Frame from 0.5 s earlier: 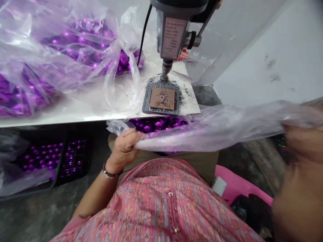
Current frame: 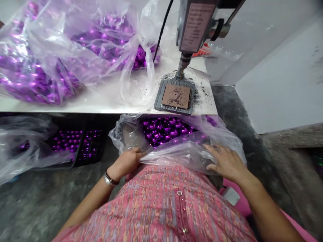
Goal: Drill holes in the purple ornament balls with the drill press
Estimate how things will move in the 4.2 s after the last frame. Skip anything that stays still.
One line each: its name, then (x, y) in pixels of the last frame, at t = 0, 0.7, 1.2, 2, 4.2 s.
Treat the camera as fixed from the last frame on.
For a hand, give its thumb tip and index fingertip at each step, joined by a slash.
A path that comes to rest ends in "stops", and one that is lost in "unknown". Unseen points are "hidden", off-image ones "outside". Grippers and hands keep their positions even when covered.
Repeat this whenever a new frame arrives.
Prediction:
clear plastic collection bag: (177, 147) (175, 150) (175, 145) (179, 147) (155, 131)
left hand: (142, 159)/(146, 158) (137, 172)/(139, 172) (155, 149)/(159, 141) (165, 144)/(161, 148) (115, 73)/(118, 63)
right hand: (201, 159)/(203, 146) (214, 191)/(219, 191) (183, 142)/(186, 137) (209, 143)/(210, 140) (146, 120)/(149, 119)

